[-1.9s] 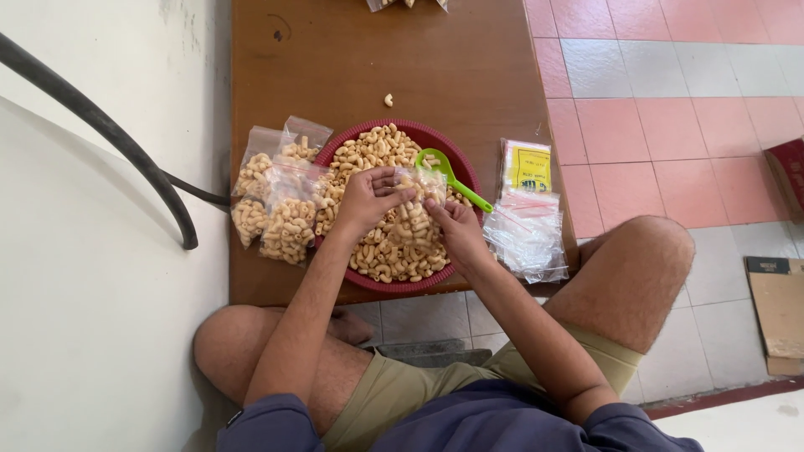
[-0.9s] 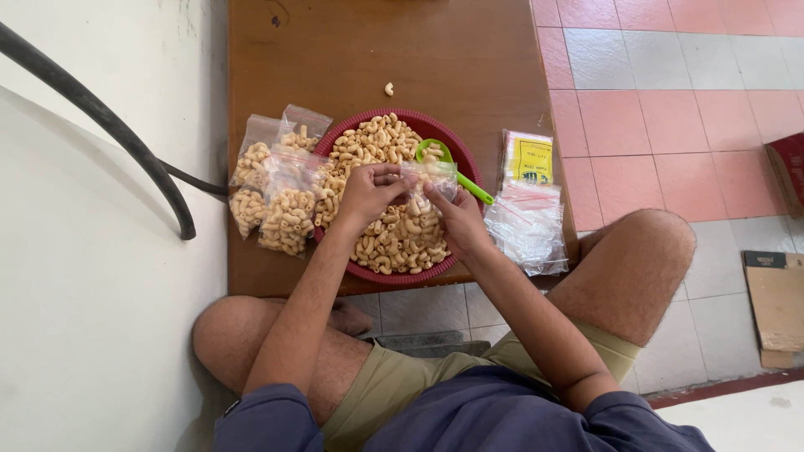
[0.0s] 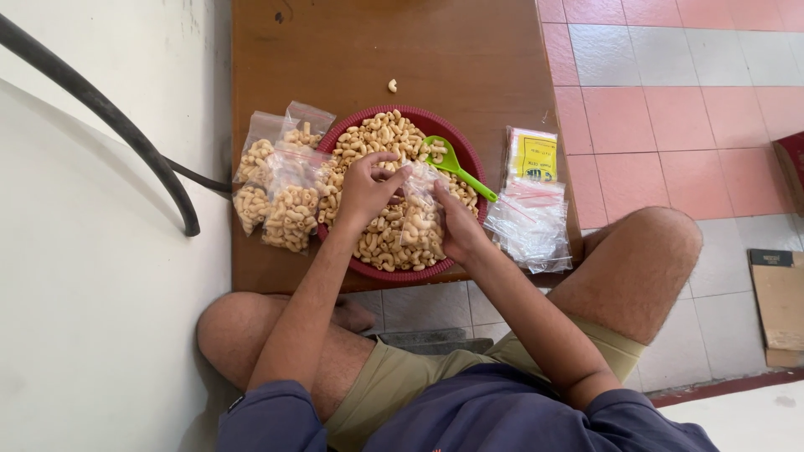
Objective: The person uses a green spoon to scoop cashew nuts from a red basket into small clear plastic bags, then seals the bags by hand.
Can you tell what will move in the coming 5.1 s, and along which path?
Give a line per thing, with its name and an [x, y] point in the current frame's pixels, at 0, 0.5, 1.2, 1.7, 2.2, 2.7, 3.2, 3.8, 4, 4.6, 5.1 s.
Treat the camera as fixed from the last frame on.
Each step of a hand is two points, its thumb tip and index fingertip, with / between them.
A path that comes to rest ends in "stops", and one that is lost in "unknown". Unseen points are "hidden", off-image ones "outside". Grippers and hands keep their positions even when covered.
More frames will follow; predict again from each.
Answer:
clear plastic bag filled with cashews: [421, 207] [419, 211] [430, 188] [411, 172] [402, 170] [392, 169] [386, 162] [370, 143] [380, 152] [395, 155] [399, 154]
left hand: [409, 170]/[395, 158] [405, 171]/[398, 161] [416, 161]/[415, 156] [403, 152]/[402, 152] [396, 152]/[395, 153] [380, 147]/[380, 148] [366, 138]/[364, 141] [343, 127]/[344, 129] [355, 136]/[355, 137] [366, 139]/[368, 141] [368, 139]/[368, 140]
right hand: [435, 178]/[417, 194] [426, 188]/[422, 194] [428, 176]/[430, 170] [413, 167]/[415, 151] [402, 158]/[402, 154] [407, 158]/[407, 155] [417, 153]/[420, 154] [439, 149]/[441, 141] [423, 153]/[430, 127] [424, 143]/[425, 139] [429, 141]/[430, 144]

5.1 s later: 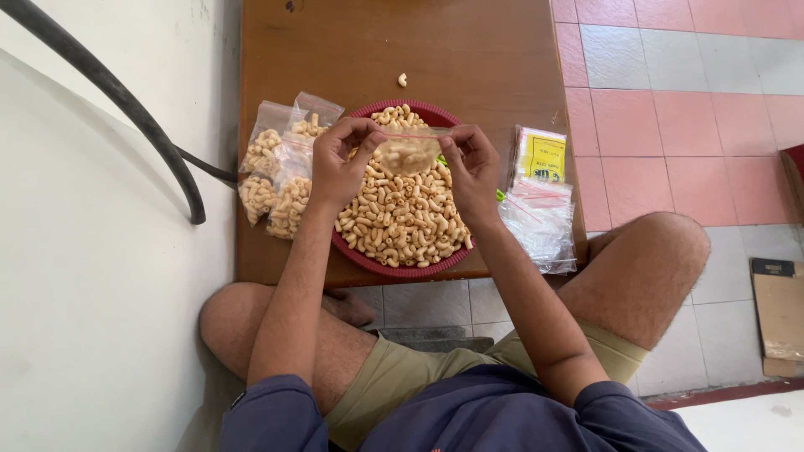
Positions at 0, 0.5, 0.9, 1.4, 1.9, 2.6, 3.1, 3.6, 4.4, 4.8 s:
clear plastic bag filled with cashews: [410, 149] [366, 142] [290, 117] [286, 106] stops
small clear zip bag: [540, 222] [540, 222] [540, 222] [540, 222] [535, 216] [546, 167] [465, 176] [462, 148] [422, 184] [421, 186]
left hand: [383, 132]/[382, 133] [317, 110]/[315, 105] [232, 104]/[231, 99] [246, 102]/[242, 96] [319, 102]/[316, 101] [363, 120]/[359, 114] [450, 198]/[445, 168] [432, 170]/[424, 158] [441, 208]/[437, 153] [438, 209]/[426, 160]
right hand: [444, 136]/[444, 139] [384, 128]/[372, 131] [314, 105]/[300, 110] [426, 160]/[416, 154] [519, 223]/[528, 199] [551, 177]/[552, 166] [468, 179]/[487, 172] [500, 166]/[512, 163] [419, 190]/[443, 171] [418, 193]/[428, 192]

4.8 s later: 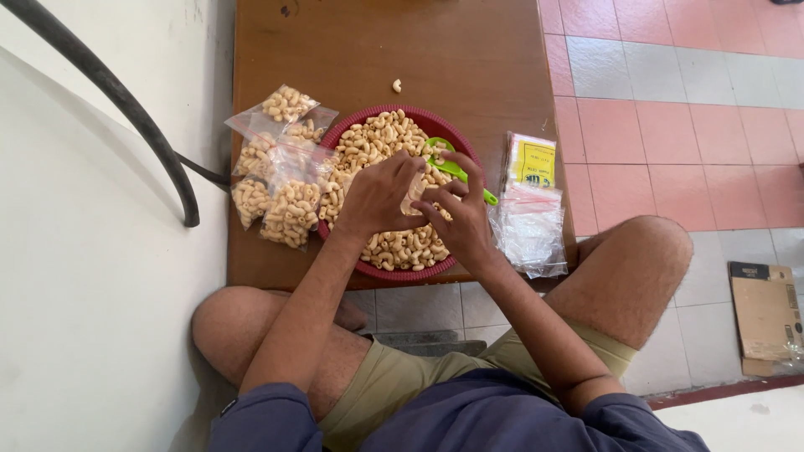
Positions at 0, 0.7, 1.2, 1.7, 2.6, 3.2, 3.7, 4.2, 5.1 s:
small clear zip bag: [417, 192] [408, 183] [405, 188] [426, 158] [417, 159] [399, 169] [392, 162] [383, 156] [390, 160]
green plastic spoon: [452, 164] [452, 164] [452, 164] [452, 164] [452, 164] [452, 164] [452, 162] [452, 163] [445, 150]
left hand: [433, 215]/[422, 166] [413, 201]/[414, 154] [406, 209]/[415, 156] [393, 202]/[388, 157] [429, 197]/[389, 110] [415, 182]/[404, 138] [405, 176]/[390, 135] [398, 168]/[381, 130] [416, 166]/[389, 140]
right hand: [415, 199]/[424, 198] [415, 204]/[412, 201] [416, 203]/[416, 202] [478, 172]/[474, 173] [451, 184]/[452, 184] [454, 170]/[450, 161] [459, 177]/[458, 161] [457, 179]/[462, 166] [461, 169]/[462, 145]

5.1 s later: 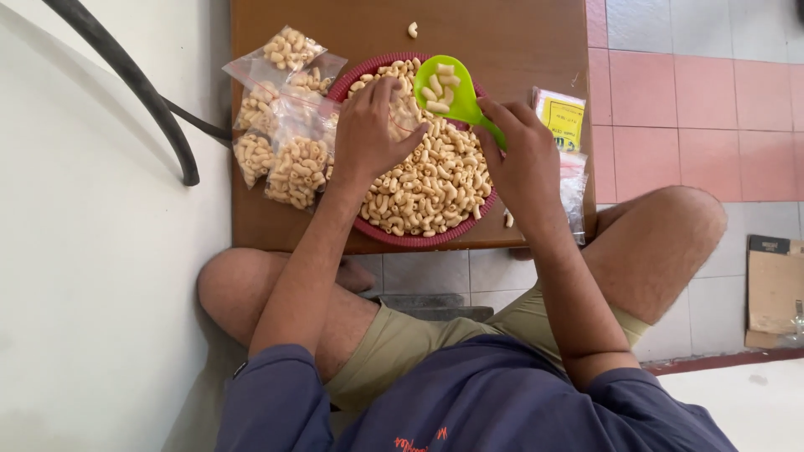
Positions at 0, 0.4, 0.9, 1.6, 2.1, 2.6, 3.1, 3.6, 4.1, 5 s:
green plastic spoon: [464, 105] [450, 102] [454, 95] [481, 85] [466, 127] [466, 130] [475, 105] [460, 101] [465, 94] [465, 94]
right hand: [481, 128]/[483, 100] [465, 127]/[469, 99] [474, 128]/[468, 99] [500, 115]/[490, 91] [478, 147]/[470, 128] [475, 149]/[469, 130] [492, 129]/[490, 104] [480, 128]/[479, 101] [485, 125]/[478, 95] [488, 127]/[484, 97]

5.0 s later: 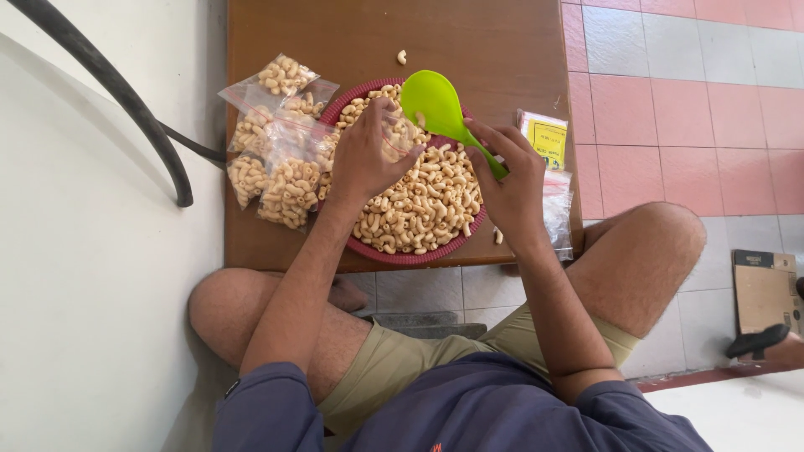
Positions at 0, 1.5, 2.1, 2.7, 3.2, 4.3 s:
green plastic spoon: [448, 118] [479, 122] [453, 114] [452, 148] [468, 124] [462, 132]
right hand: [474, 147]/[468, 120] [497, 148]/[493, 123] [481, 150]/[475, 121] [467, 166]/[462, 147] [487, 152]/[484, 124] [481, 156]/[474, 132]

